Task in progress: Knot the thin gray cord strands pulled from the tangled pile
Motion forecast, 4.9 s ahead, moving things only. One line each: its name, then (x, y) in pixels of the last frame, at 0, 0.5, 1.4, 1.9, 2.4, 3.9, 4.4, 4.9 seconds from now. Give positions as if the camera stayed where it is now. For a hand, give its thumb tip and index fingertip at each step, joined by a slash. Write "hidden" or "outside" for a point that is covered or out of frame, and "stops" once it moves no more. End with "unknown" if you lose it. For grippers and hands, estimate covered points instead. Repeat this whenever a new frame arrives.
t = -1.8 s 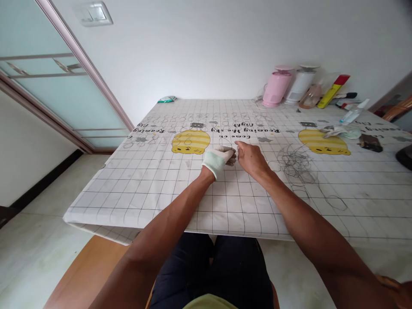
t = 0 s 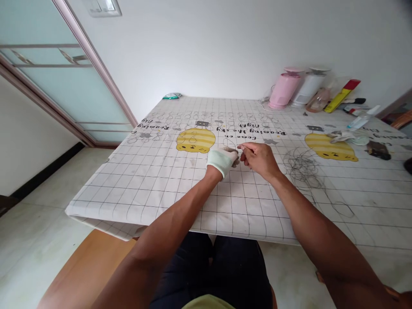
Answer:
thin gray cord strand: (237, 148) (241, 146) (234, 146) (206, 137) (209, 131) hidden hidden hidden
left hand: (237, 155)/(239, 158) (237, 148)/(239, 149) (259, 183)/(253, 185) (262, 185)/(263, 179) (261, 186)/(261, 180) (257, 181)/(253, 181) (253, 174)/(248, 180) (251, 173)/(246, 178)
right hand: (241, 147)/(238, 155) (244, 144)/(241, 149) (236, 147)/(235, 150) (208, 145)/(211, 146) (212, 142)/(210, 133) (227, 141)/(225, 133) (306, 150)/(301, 153) (277, 169)/(280, 174)

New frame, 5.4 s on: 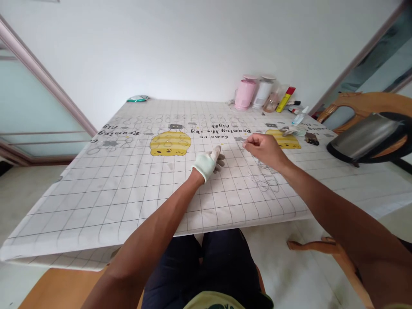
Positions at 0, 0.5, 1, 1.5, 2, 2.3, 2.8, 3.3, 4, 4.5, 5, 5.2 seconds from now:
thin gray cord strand: (243, 149) (216, 150) (211, 144) (212, 145) (212, 147) (215, 142) (213, 144) (211, 145) (212, 143) (211, 145) stops
left hand: (221, 146)/(224, 160) (210, 141)/(214, 145) (209, 143)/(211, 148) (212, 147)/(209, 152) (213, 146)/(211, 150) (219, 151)/(213, 137) (213, 150)/(212, 144) (211, 149)/(207, 142) (215, 148)/(203, 141) (210, 150)/(214, 149) stops
right hand: (241, 145)/(245, 149) (220, 151)/(219, 156) (213, 133)/(210, 140) (215, 137)/(214, 142) (221, 137)/(213, 142) (225, 133)/(216, 137) (223, 135)/(214, 140) (220, 137)/(213, 142) (223, 135)/(214, 140) (215, 142)/(210, 143) stops

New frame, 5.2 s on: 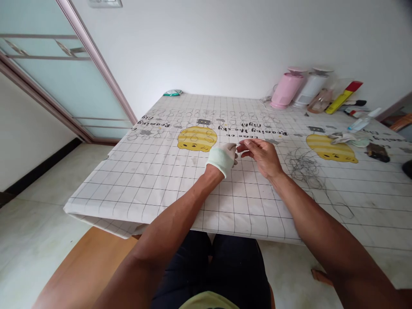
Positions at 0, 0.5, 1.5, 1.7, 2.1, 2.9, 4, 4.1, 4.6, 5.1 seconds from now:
thin gray cord strand: (237, 145) (238, 145) (238, 147) (238, 147) (242, 145) (242, 147) (239, 143) (242, 138) (241, 140) (241, 146)
left hand: (235, 147)/(241, 150) (239, 146)/(241, 148) (235, 146)/(238, 154) (237, 145)/(239, 153) (234, 133)/(238, 142) (243, 147)/(237, 154) (229, 128)/(231, 140) (232, 129)/(235, 136) (238, 135)/(240, 139) (240, 141)/(240, 142)
right hand: (247, 140)/(241, 143) (243, 142)/(240, 144) (238, 146)/(239, 148) (239, 145)/(240, 148) (246, 141)/(245, 143) (250, 138)/(243, 144) (255, 139)/(250, 141) (258, 136)/(251, 138) (248, 137)/(242, 141) (241, 147)/(243, 140)

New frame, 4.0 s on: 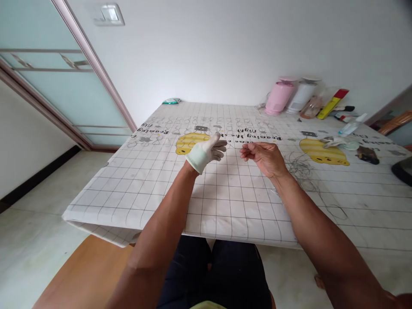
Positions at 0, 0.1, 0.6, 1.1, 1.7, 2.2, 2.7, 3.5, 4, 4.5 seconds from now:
left hand: (224, 135)/(226, 146) (227, 136)/(230, 142) (233, 142)/(235, 145) (235, 147)/(236, 147) (237, 151)/(236, 151) (235, 152)/(237, 151) (237, 153)/(237, 153) (239, 154)/(239, 155) (238, 152)/(233, 155) (232, 152)/(228, 155)
right hand: (249, 145)/(244, 147) (251, 142)/(245, 144) (242, 143)/(237, 147) (237, 152)/(239, 145) (239, 154)/(239, 145) (240, 155)/(232, 151) (241, 154)/(232, 149) (244, 156)/(233, 154) (239, 150)/(236, 146) (236, 150)/(236, 154)

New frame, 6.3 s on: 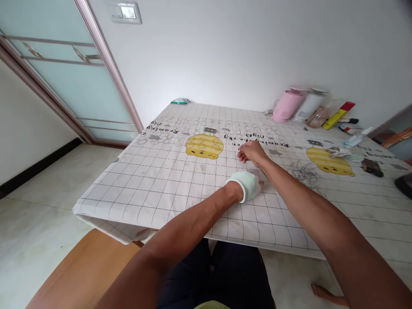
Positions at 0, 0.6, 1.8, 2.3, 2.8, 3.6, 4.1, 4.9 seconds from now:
thin gray cord strand: (238, 150) (240, 150) (245, 156) (237, 151) hidden hidden hidden hidden
left hand: (260, 182)/(254, 187) (236, 139)/(237, 144) (236, 143)/(235, 151) unknown
right hand: (238, 149)/(240, 149) (243, 150)/(242, 152) (248, 155)/(246, 159) (240, 152)/(238, 153) unknown

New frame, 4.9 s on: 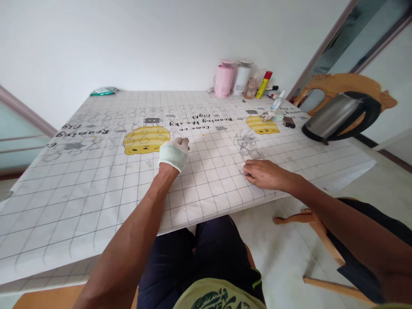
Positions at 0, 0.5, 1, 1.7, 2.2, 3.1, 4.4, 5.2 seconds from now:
thin gray cord strand: hidden (252, 172) (266, 158) (194, 135) (191, 135) stops
right hand: (247, 176)/(251, 178) (258, 177)/(257, 179) (267, 156)/(269, 155) (193, 129)/(197, 131) (190, 129)/(193, 132) (185, 133)/(184, 135) (187, 136)/(188, 141) (191, 137)/(186, 141)

